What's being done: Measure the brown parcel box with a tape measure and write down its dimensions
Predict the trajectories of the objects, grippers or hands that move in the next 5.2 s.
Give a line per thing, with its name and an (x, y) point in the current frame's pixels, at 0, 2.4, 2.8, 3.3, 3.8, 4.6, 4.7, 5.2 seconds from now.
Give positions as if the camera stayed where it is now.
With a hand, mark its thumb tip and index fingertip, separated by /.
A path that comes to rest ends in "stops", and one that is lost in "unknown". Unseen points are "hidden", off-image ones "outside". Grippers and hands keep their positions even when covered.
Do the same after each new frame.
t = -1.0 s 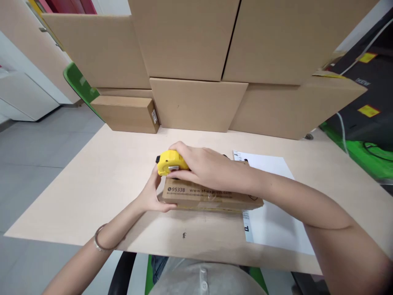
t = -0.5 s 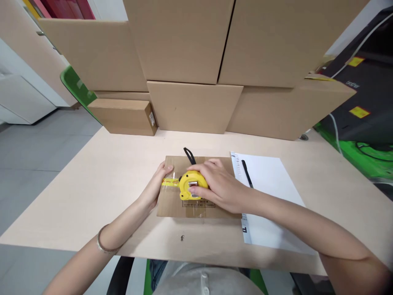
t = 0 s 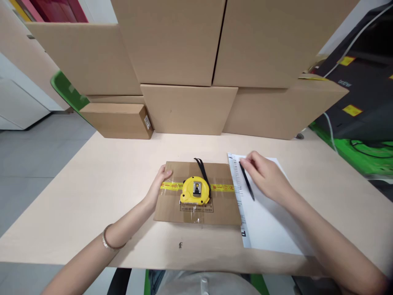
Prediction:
yellow tape measure: (195, 191) (195, 191) (195, 191) (194, 194) (168, 178) (256, 182) (254, 182) (201, 172)
black pen: (247, 180) (264, 177) (241, 173) (238, 165) stops
left hand: (172, 170)/(174, 168) (169, 169)/(176, 166) (168, 168)/(167, 156) (160, 166)/(177, 171) (153, 164)/(174, 164) (166, 176)/(176, 171) stops
right hand: (239, 160)/(243, 170) (243, 189)/(253, 196) (244, 181)/(251, 189) (189, 208)/(190, 182) (166, 184)/(157, 168) (252, 189)/(246, 176) (251, 189)/(244, 176) (205, 177)/(195, 169)

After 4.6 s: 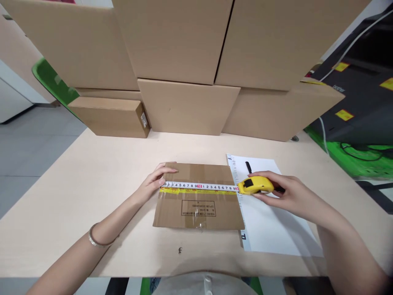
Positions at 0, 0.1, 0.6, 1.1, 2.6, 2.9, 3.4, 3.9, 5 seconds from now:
brown parcel box with yellow tape: (199, 196) (199, 196) (199, 196) (199, 196) (199, 196) (199, 196) (199, 196) hidden (212, 199)
yellow tape measure: (256, 185) (254, 185) (201, 175) (231, 199) (216, 151) (220, 158) (245, 194) (262, 189) (228, 184)
left hand: (165, 179)/(175, 173) (165, 179)/(175, 173) (164, 180)/(176, 170) (171, 197)/(181, 179) (214, 254)/(231, 227) (212, 253)/(230, 228) (172, 218)/(184, 197) unknown
right hand: (254, 193)/(247, 179) (253, 192)/(245, 179) (207, 181)/(196, 173) (233, 201)/(218, 204) (223, 153)/(212, 152) (228, 161)/(215, 161) (249, 205)/(243, 197) (263, 192)/(253, 186) (231, 196)/(213, 179)

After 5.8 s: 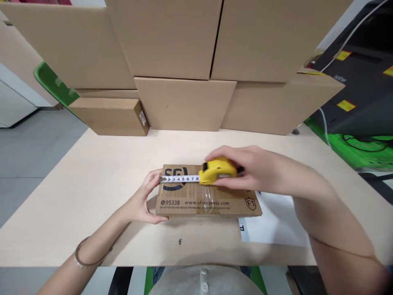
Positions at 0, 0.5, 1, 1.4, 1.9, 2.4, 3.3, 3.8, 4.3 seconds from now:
brown parcel box with yellow tape: (208, 191) (195, 195) (195, 190) stops
yellow tape measure: (218, 171) (189, 164) (191, 189) stops
black pen: (248, 163) (248, 163) (248, 163) (252, 172) (278, 190) (272, 192) (272, 189) (272, 189) (253, 171)
left hand: (166, 219)/(158, 175) (162, 180)/(164, 161) (166, 171)/(170, 159) stops
right hand: (217, 182)/(207, 166) (179, 170)/(176, 152) (186, 183)/(189, 176) (250, 175)/(264, 184) (242, 192)/(252, 194) (244, 198)/(252, 197) (241, 195)/(249, 197) (243, 197)/(249, 196) (241, 185)/(253, 193)

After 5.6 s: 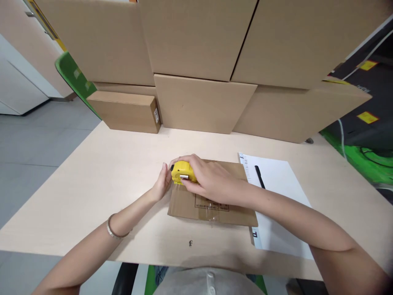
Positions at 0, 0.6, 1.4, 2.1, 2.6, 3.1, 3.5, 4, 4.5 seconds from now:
yellow tape measure: (182, 172) (260, 181) (211, 175) (246, 224) (237, 202) (230, 151) (230, 148) (238, 203) (261, 179)
left hand: (165, 161)/(185, 163) (180, 172)/(189, 167) (175, 167)/(189, 165) (217, 235)/(222, 203) (222, 242)/(243, 227) (223, 240)/(244, 225) (221, 240)/(244, 224) (231, 258)/(236, 220) (182, 166)/(192, 163)
right hand: (182, 181)/(177, 163) (253, 190)/(250, 178) (210, 186)/(207, 172) (253, 228)/(241, 222) (246, 204)/(231, 203) (229, 153)/(219, 146) (248, 154)/(235, 149) (256, 207)/(236, 202) (264, 179)/(265, 184)

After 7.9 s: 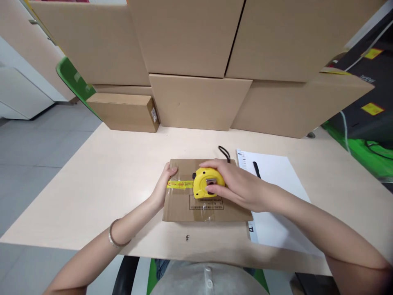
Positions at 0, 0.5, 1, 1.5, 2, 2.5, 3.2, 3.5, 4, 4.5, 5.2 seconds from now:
yellow tape measure: (208, 184) (208, 184) (208, 184) (208, 184) (208, 184) (208, 184) (208, 184) (208, 184) (208, 184) (208, 185) (207, 170)
black pen: (257, 170) (257, 170) (260, 170) (281, 186) (280, 186) (278, 187) (279, 187) (278, 186) (250, 174) (245, 165) (245, 165)
left hand: (177, 167)/(179, 165) (176, 167)/(181, 160) (179, 166)/(182, 164) (180, 166)/(182, 165) (179, 166)/(180, 166) (180, 166)/(181, 166) (179, 166)/(182, 166) (178, 166)/(180, 165) (180, 166)/(183, 159) (175, 180)/(186, 168) (177, 177)/(186, 168)
right hand: (204, 187)/(197, 170) (253, 153)/(256, 165) (257, 182)/(257, 192) (244, 190)/(253, 193) (244, 190)/(253, 194) (242, 191)/(253, 195) (244, 192)/(255, 195) (243, 190)/(255, 193) (249, 185)/(265, 197) (207, 198)/(206, 173) (202, 182)/(202, 157)

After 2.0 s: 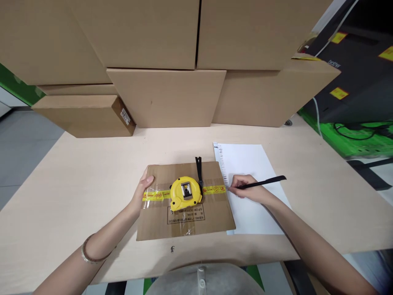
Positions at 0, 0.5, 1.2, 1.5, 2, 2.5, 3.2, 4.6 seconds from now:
yellow tape measure: (185, 193) (185, 193) (185, 193) (185, 193) (185, 193) (185, 195) (180, 181) (246, 185)
black pen: (260, 184) (258, 184) (259, 183) (259, 182) (233, 172) (222, 168) stops
left hand: (154, 176)/(158, 174) (155, 176)/(159, 174) (154, 176)/(159, 173) (153, 176)/(158, 173) (155, 176)/(160, 166) (151, 193)/(162, 177) (153, 188)/(163, 177) (151, 185)/(163, 176)
right hand: (227, 189)/(237, 191) (226, 190)/(236, 193) (228, 190)/(238, 192) (227, 189)/(239, 190) (233, 182)/(248, 193) (186, 209)/(183, 180) (176, 195)/(174, 166) (236, 196)/(233, 185)

